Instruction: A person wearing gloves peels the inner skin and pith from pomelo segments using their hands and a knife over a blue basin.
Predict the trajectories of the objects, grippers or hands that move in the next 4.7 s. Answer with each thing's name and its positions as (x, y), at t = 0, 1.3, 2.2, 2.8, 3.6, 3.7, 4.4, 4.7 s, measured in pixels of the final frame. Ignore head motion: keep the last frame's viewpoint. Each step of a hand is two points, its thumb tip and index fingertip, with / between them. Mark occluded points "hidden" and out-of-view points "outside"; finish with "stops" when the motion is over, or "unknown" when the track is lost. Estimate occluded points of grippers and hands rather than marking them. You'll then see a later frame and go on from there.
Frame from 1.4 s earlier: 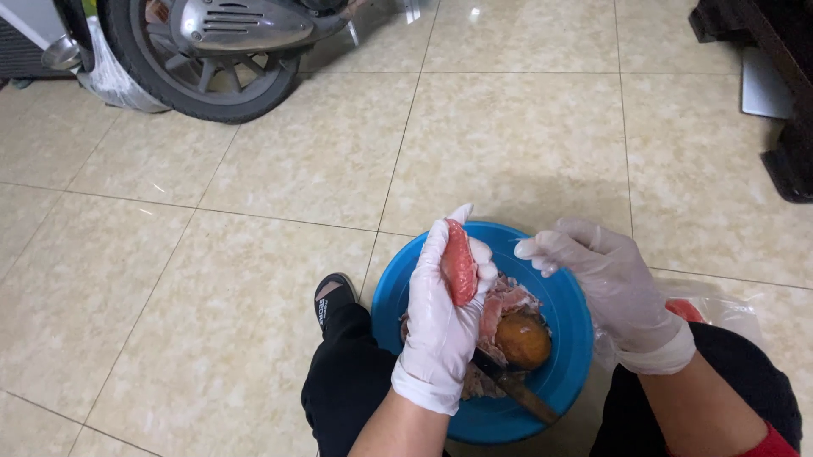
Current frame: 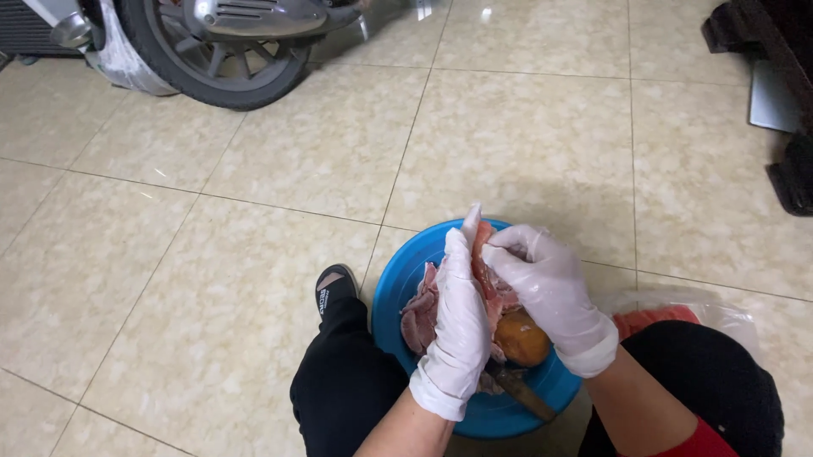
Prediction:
pink pomelo segment: (483, 258) (458, 247) (479, 257) (482, 257) (482, 257) (484, 257) (464, 248) (467, 251)
left hand: (448, 231)/(463, 208) (449, 230)/(418, 203) (471, 239)/(444, 204) (476, 238)/(445, 203) (477, 239)/(447, 201) (478, 238)/(447, 202) (452, 240)/(434, 190) (454, 244)/(439, 193)
right hand: (490, 257)/(487, 247) (479, 239)/(477, 232) (505, 257)/(493, 242) (506, 262)/(494, 248) (504, 260)/(501, 245) (502, 262)/(498, 244) (493, 301)/(478, 297) (502, 269)/(493, 265)

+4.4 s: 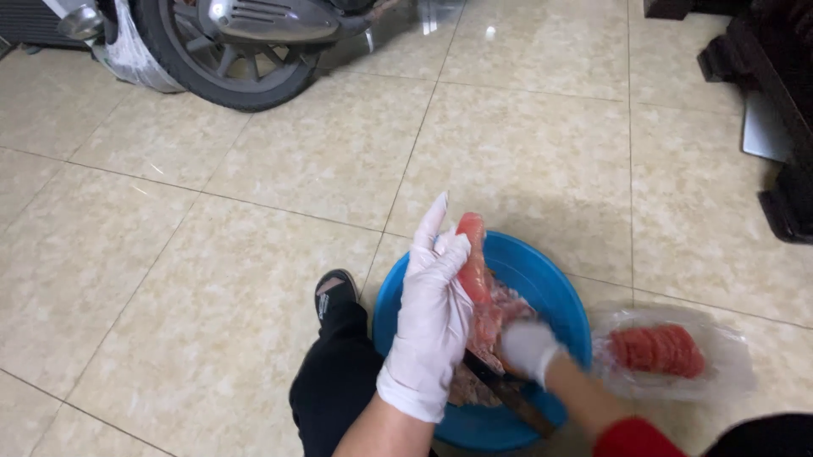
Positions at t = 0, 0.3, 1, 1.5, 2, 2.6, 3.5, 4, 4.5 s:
pink pomelo segment: (473, 258) (475, 261) (480, 267) (470, 263) (480, 263) (489, 267) (486, 269) (485, 269) (479, 252)
left hand: (462, 249)/(444, 200) (463, 252)/(449, 203) (476, 249)/(449, 206) (468, 247)/(439, 205) (472, 242)/(438, 210) (488, 245)/(451, 210) (477, 249)/(450, 211) (475, 249)/(453, 211) (488, 265)/(455, 211)
right hand: (494, 312)/(480, 308) (505, 280)/(496, 276) (501, 274)/(496, 265) (511, 279)/(510, 277) (492, 285)/(490, 272) (494, 286)/(491, 281) (501, 285)/(496, 275) (503, 289)/(499, 276) (510, 282)/(504, 274)

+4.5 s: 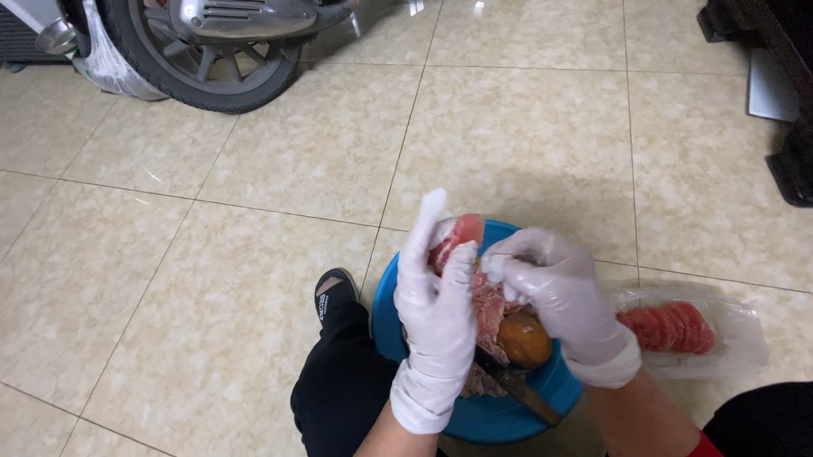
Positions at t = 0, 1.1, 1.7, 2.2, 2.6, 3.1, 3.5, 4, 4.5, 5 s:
left hand: (473, 255)/(434, 202) (445, 248)/(424, 196) (445, 247)/(426, 196) (451, 245)/(430, 193) (470, 239)/(431, 196) (459, 238)/(425, 196) (461, 236)/(425, 195) (463, 238)/(424, 198) (464, 238)/(426, 200) (458, 240)/(416, 197)
right hand: (502, 268)/(495, 261) (483, 283)/(477, 278) (490, 283)/(486, 286) (494, 292)/(492, 290) (487, 286)/(483, 274) (488, 289)/(483, 276) (491, 292)/(491, 280) (493, 284)/(486, 275) (491, 286)/(481, 282) (483, 286)/(479, 284)

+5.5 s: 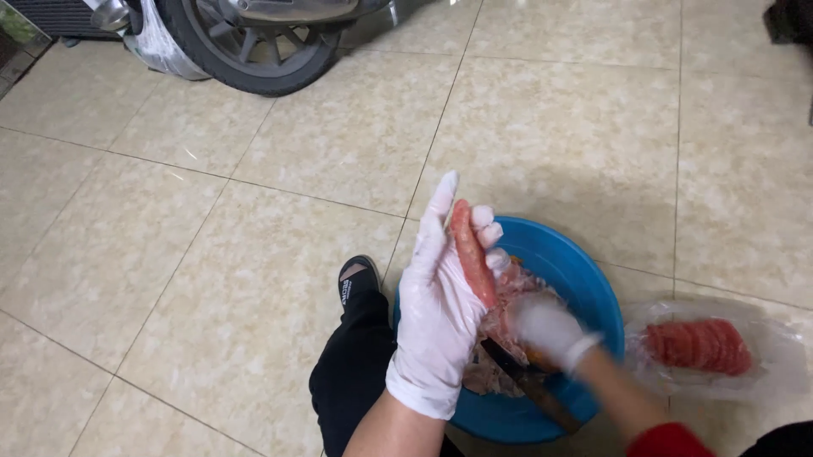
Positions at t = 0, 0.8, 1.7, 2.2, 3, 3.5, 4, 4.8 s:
pink pomelo segment: (471, 254) (464, 256) (485, 254) (475, 247) (437, 235) (444, 232) (451, 233) (458, 237)
dark knife with wooden handle: (530, 385) (530, 385) (530, 385) (530, 385) (544, 369) (559, 352) (560, 360) (558, 353)
left hand: (437, 225)/(450, 176) (425, 217)/(463, 180) (424, 217)/(507, 184) (445, 219)/(458, 185) (402, 197)/(440, 169) (411, 191)/(455, 171) (419, 197)/(457, 175) (426, 204)/(465, 182)
right hand: (514, 328)/(516, 324) (540, 270)/(539, 242) (508, 276)/(522, 192) (498, 282)/(546, 182) (513, 362)/(508, 320) (546, 361)/(545, 258) (534, 371)/(551, 277) (531, 365)/(550, 281)

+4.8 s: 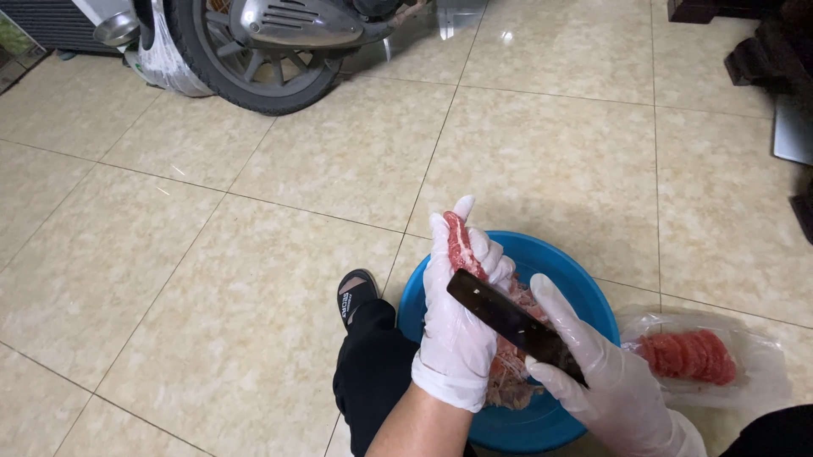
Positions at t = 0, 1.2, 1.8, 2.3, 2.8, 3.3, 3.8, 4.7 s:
pink pomelo segment: (461, 250) (505, 270) (507, 269) (485, 252) (488, 250) (495, 248) (515, 254) (507, 283)
dark knife with wooden handle: (559, 352) (543, 309) (635, 272) (574, 368) (563, 366) (567, 364) (564, 334) (652, 277)
left hand: (432, 219)/(468, 200) (482, 225)/(523, 218) (495, 226)/(540, 216) (458, 219)/(507, 203) (460, 225)/(504, 211) (482, 233)/(509, 214) (508, 244)/(526, 225) (500, 236)/(539, 231)
right hand: (530, 371)/(546, 291) (550, 337)/(526, 280) (640, 291)/(589, 226) (555, 391)/(561, 286) (538, 386)/(557, 284) (533, 384)/(550, 292) (525, 361)/(537, 282) (645, 309)/(604, 238)

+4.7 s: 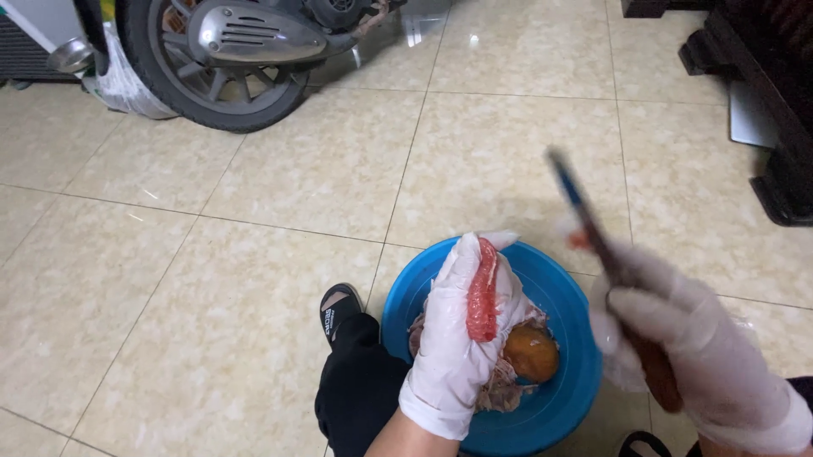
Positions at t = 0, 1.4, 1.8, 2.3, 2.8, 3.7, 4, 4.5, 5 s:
pink pomelo segment: (483, 291) (503, 297) (516, 307) (504, 311) (466, 297) (439, 292) (427, 293) (435, 285) (457, 282)
dark knife with wooden handle: (616, 275) (573, 321) (569, 322) (622, 280) (520, 364) (519, 388) stops
left hand: (472, 244)/(509, 237) (476, 255)/(514, 244) (492, 263)/(528, 253) (492, 261)/(538, 267) (458, 249)/(499, 244) (417, 247)/(456, 232) (402, 249)/(438, 233) (422, 234)/(438, 230) (427, 246)/(451, 232)
right hand: (615, 305)/(572, 238) (531, 373)/(539, 276) (535, 372)/(532, 286) (629, 315)/(565, 255) (509, 371)/(518, 354) (512, 322)/(508, 326) (506, 341)/(486, 304) (514, 264)/(497, 251) (487, 297)/(477, 279)

